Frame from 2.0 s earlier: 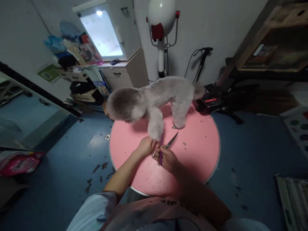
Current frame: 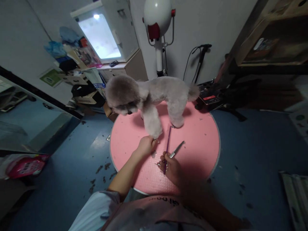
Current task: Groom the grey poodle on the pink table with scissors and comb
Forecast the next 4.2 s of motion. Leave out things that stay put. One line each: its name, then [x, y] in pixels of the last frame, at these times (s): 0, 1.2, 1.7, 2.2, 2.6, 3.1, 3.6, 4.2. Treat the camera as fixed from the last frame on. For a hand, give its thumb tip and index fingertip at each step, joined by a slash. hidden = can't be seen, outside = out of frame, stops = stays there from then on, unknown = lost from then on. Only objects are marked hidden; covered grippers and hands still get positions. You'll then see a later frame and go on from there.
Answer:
purple metal comb: [167, 150] [164, 156] [166, 163] stops
curved grooming scissors: [172, 155] [184, 158] [170, 142] [167, 145] [166, 134] [166, 130] [164, 129] [165, 128]
left hand: [155, 139]/[155, 142] [149, 135]/[149, 140] [152, 135]/[148, 140] [149, 131]/[147, 137] [149, 133]/[147, 137] [147, 134]/[146, 138] [148, 135]/[146, 139] [149, 133]/[148, 139]
right hand: [163, 150]/[164, 153] [183, 159]/[180, 162] [162, 144]/[163, 147] [164, 155]/[160, 141] [168, 140]/[164, 129] [171, 136]/[165, 125] [173, 133]/[164, 124] [175, 131]/[166, 123]

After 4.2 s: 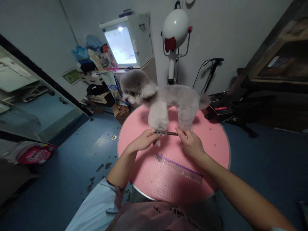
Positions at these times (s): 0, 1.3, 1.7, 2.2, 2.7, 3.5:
curved grooming scissors: [174, 133] [178, 131] [177, 130] [174, 131] [169, 138] [165, 131]
right hand: [184, 137]/[175, 128] [189, 133]/[181, 126] [187, 131]/[179, 124] [185, 129]/[177, 123] [170, 144]/[167, 139] [167, 138]/[164, 135]

